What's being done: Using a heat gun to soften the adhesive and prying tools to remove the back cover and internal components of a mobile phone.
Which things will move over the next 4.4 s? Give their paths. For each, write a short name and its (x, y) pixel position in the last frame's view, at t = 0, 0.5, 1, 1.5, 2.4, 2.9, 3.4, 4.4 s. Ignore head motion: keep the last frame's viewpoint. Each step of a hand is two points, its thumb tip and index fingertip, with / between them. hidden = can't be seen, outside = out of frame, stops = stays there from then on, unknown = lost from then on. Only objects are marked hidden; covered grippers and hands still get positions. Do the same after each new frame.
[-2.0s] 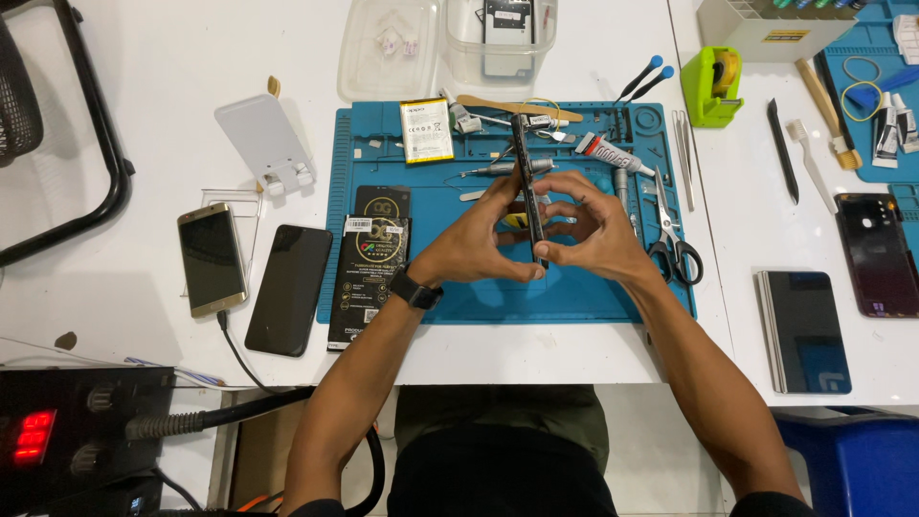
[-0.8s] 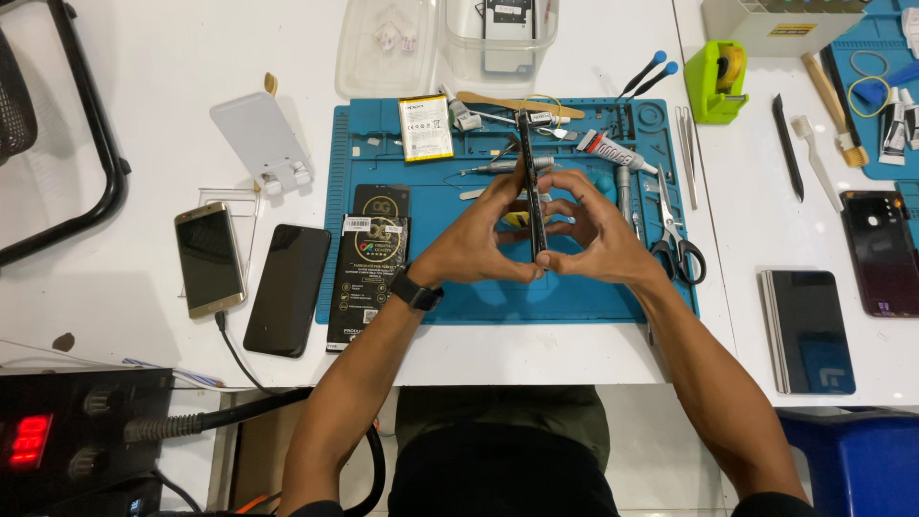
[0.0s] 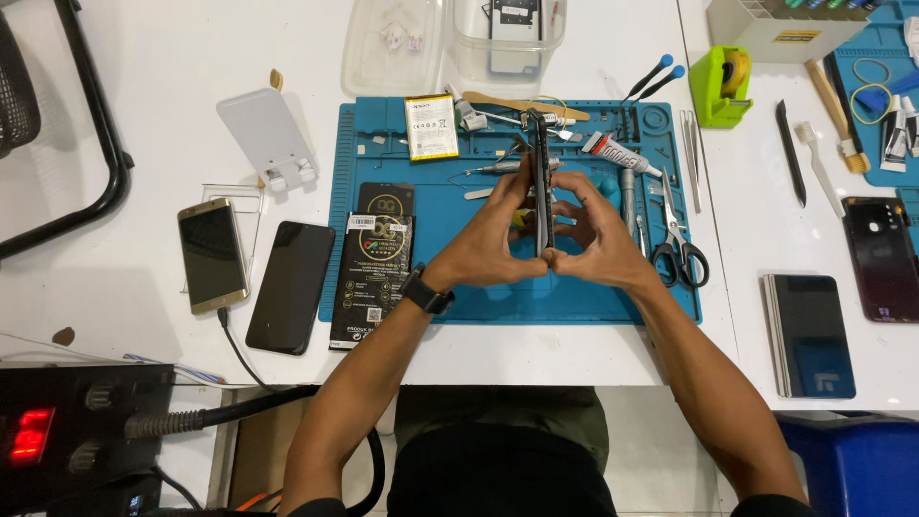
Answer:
black phone chassis with grey metal plate: (546, 188) (547, 181) (535, 177) (537, 176) (537, 179) (534, 182) (534, 184) (598, 141)
phone display panel with orange flex cable: (538, 188) (541, 181) (523, 177) (529, 176) (531, 179) (528, 182) (528, 184) (582, 140)
yellow pry card: (521, 218) (521, 218) (521, 218) (521, 218) (521, 218) (521, 218) (521, 218) (539, 208)
left hand: (551, 274)/(539, 161) (551, 269)/(533, 154) (544, 268)/(526, 151) (545, 261)/(534, 153) (552, 229)/(512, 141) (549, 237)/(514, 138) (548, 247)/(515, 135) (541, 238)/(540, 209)
right hand: (545, 259)/(544, 190) (545, 256)/(544, 187) (536, 251)/(543, 185) (539, 252)/(543, 185) (543, 240)/(536, 190) (548, 249)/(539, 190) (544, 256)/(537, 191) (589, 211)/(594, 152)

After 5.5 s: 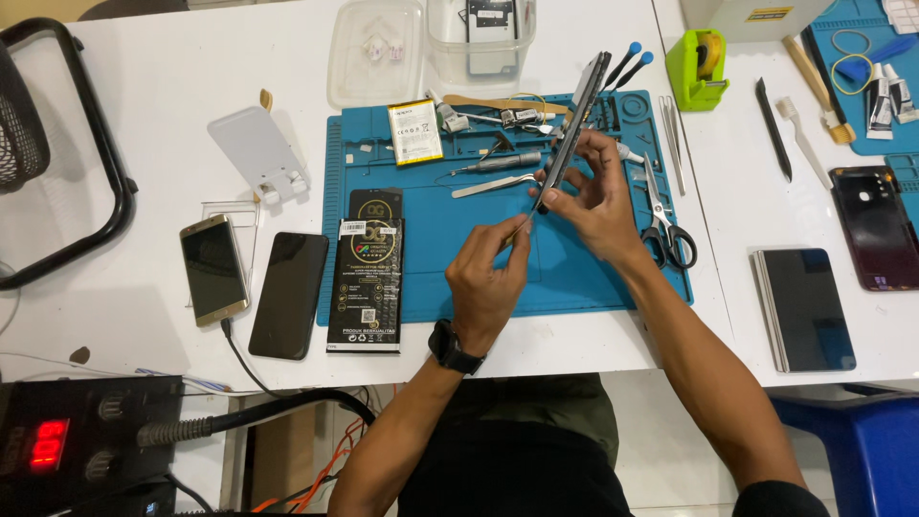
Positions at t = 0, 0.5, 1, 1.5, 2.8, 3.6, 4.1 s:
black phone chassis with grey metal plate: (573, 132) (564, 138) (562, 145) (551, 149) (530, 167) (541, 172) (542, 172)
phone display panel with orange flex cable: (567, 131) (552, 136) (545, 144) (532, 149) (515, 167) (524, 172) (522, 173)
yellow pry card: (526, 220) (518, 216) (513, 210) (501, 215) (497, 173) (502, 177) (501, 181)
left hand: (525, 235)/(526, 222) (528, 232)/(526, 221) (517, 223)/(516, 218) (512, 220)/(513, 213) (504, 181)/(502, 171) (517, 192)/(513, 173) (509, 188)/(515, 190)
right hand: (542, 201)/(570, 149) (537, 216)/(571, 155) (527, 228)/(556, 168) (519, 235)/(546, 173) (522, 237)/(537, 201) (514, 228)/(553, 184) (508, 224)/(564, 183)

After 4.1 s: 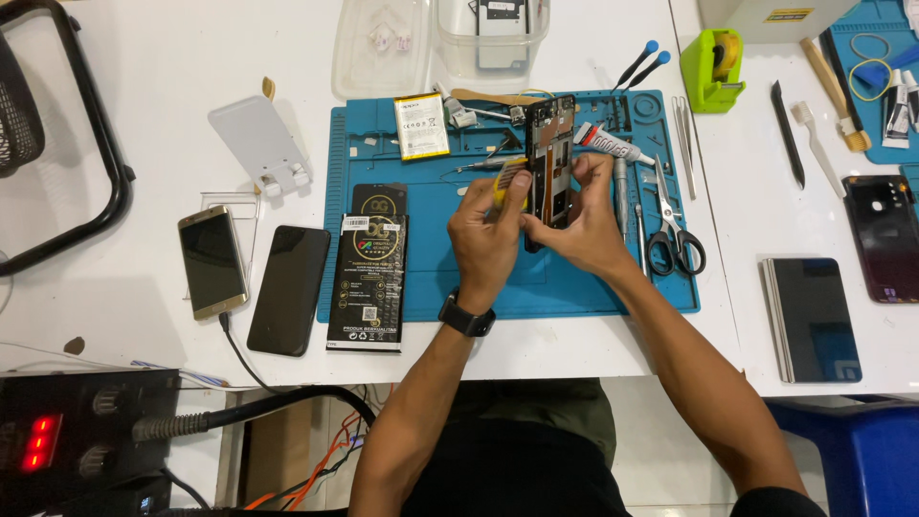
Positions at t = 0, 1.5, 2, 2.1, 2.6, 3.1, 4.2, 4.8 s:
black phone chassis with grey metal plate: (551, 171) (534, 186) (535, 189) (535, 187) (533, 187) (537, 186) (644, 129) (638, 177)
phone display panel with orange flex cable: (531, 171) (522, 186) (519, 188) (517, 188) (509, 184) (494, 198) (480, 161) (504, 156)
yellow pry card: (510, 180) (496, 192) (495, 199) (495, 205) (492, 200) (472, 188) (459, 158) (472, 150)
left hand: (518, 187)/(523, 189) (519, 193)/(495, 162) (511, 201)/(503, 175) (519, 209)/(497, 169) (506, 198)/(498, 176) (478, 186)/(471, 177) (460, 151)/(444, 138) (482, 141)/(469, 115)
right hand: (515, 223)/(573, 182) (531, 228)/(548, 166) (528, 233)/(556, 170) (527, 233)/(556, 169) (520, 239)/(545, 160) (535, 229)/(534, 167) (683, 154)/(619, 115) (647, 184)/(645, 168)

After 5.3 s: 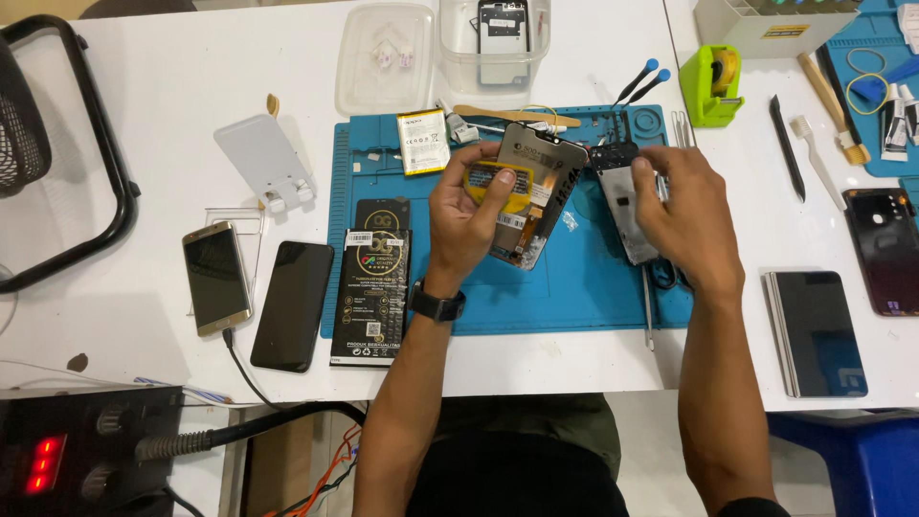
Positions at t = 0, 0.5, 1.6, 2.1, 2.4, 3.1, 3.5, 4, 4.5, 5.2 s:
phone display panel with orange flex cable: (531, 195) (523, 233) (519, 217) (520, 190) (517, 186) (527, 195) (518, 200) (476, 205) (319, 167) (155, 141)
yellow pry card: (498, 187) (512, 208) (470, 198) (453, 209) stops
left hand: (507, 181)/(500, 155) (533, 207)/(551, 202) (511, 191)/(499, 171) (538, 224)/(495, 150) (542, 222)/(494, 144) (503, 183)/(522, 176) (563, 244)/(491, 183) (475, 216)/(479, 212) (305, 184)/(300, 158) (192, 172)/(174, 149)
right hand: (641, 168)/(646, 158) (576, 190)/(563, 180) (552, 172)/(543, 172) (552, 176)/(543, 161) (589, 163)/(556, 148) (530, 197)/(539, 195) (538, 182)/(543, 200) (495, 220)/(491, 208) (407, 207)/(406, 189) (177, 169)/(189, 157)

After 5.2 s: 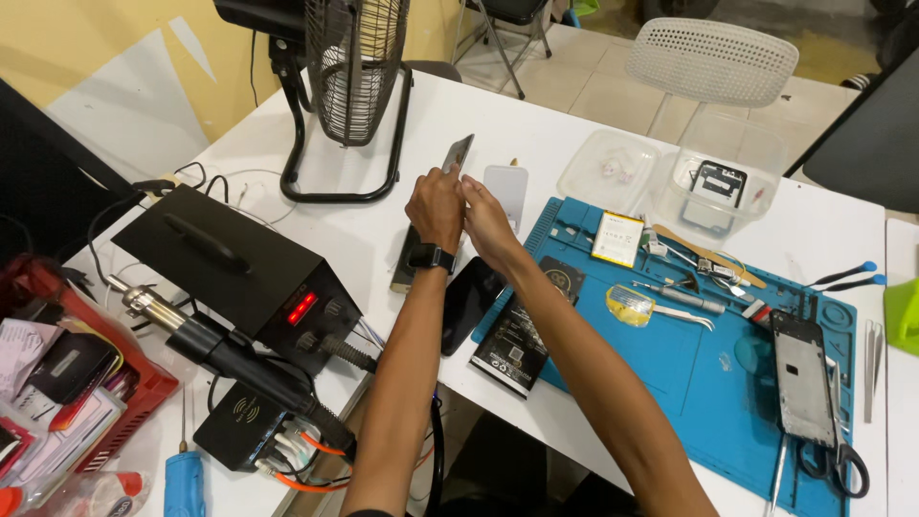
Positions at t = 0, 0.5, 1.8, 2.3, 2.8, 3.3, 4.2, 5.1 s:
black phone chassis with grey metal plate: (801, 378) (801, 378) (764, 324) (726, 320) (713, 338) (711, 331) (705, 320) (692, 288)
phone display panel with orange flex cable: (455, 161) (463, 175) (474, 196) stops
left hand: (460, 188)/(459, 170) (455, 165)/(452, 163) (737, 319)/(743, 299) (699, 310)/(710, 283) (697, 316)/(711, 294) (689, 311)/(705, 292) (683, 300)/(709, 286) (661, 274)/(712, 279)
right hand: (462, 183)/(462, 179) (463, 193)/(469, 192) (724, 357)/(827, 326) (733, 315)/(729, 284) (717, 305)/(730, 295) (732, 303)/(737, 294) (737, 325)/(733, 330) (682, 365)/(664, 326)

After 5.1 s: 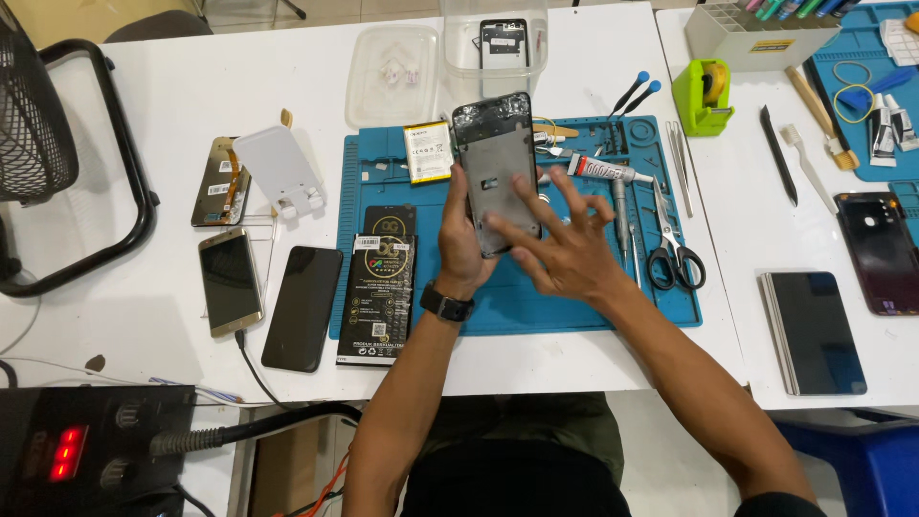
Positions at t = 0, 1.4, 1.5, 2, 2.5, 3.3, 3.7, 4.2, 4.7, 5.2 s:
black phone chassis with grey metal plate: (500, 172) (504, 171) (524, 171) (898, 164) outside outside (787, 128) (525, 203) (489, 168) (479, 161)
green spray can with red straw: hidden hidden hidden outside outside outside (835, 195) (586, 315) (590, 378) (676, 397)
left hand: (456, 178)/(506, 158) (478, 185)/(472, 160) (490, 186)/(487, 158) (887, 145)/(902, 121) outside outside (762, 99)/(797, 74) (484, 202)/(537, 180) (449, 169)/(512, 149) (440, 161)/(501, 140)
right hand: (516, 257)/(486, 228) (516, 253)/(514, 247) (532, 233)/(523, 225) outside outside outside outside (561, 320)/(625, 262) (546, 370)/(586, 297) (641, 378)/(709, 304)

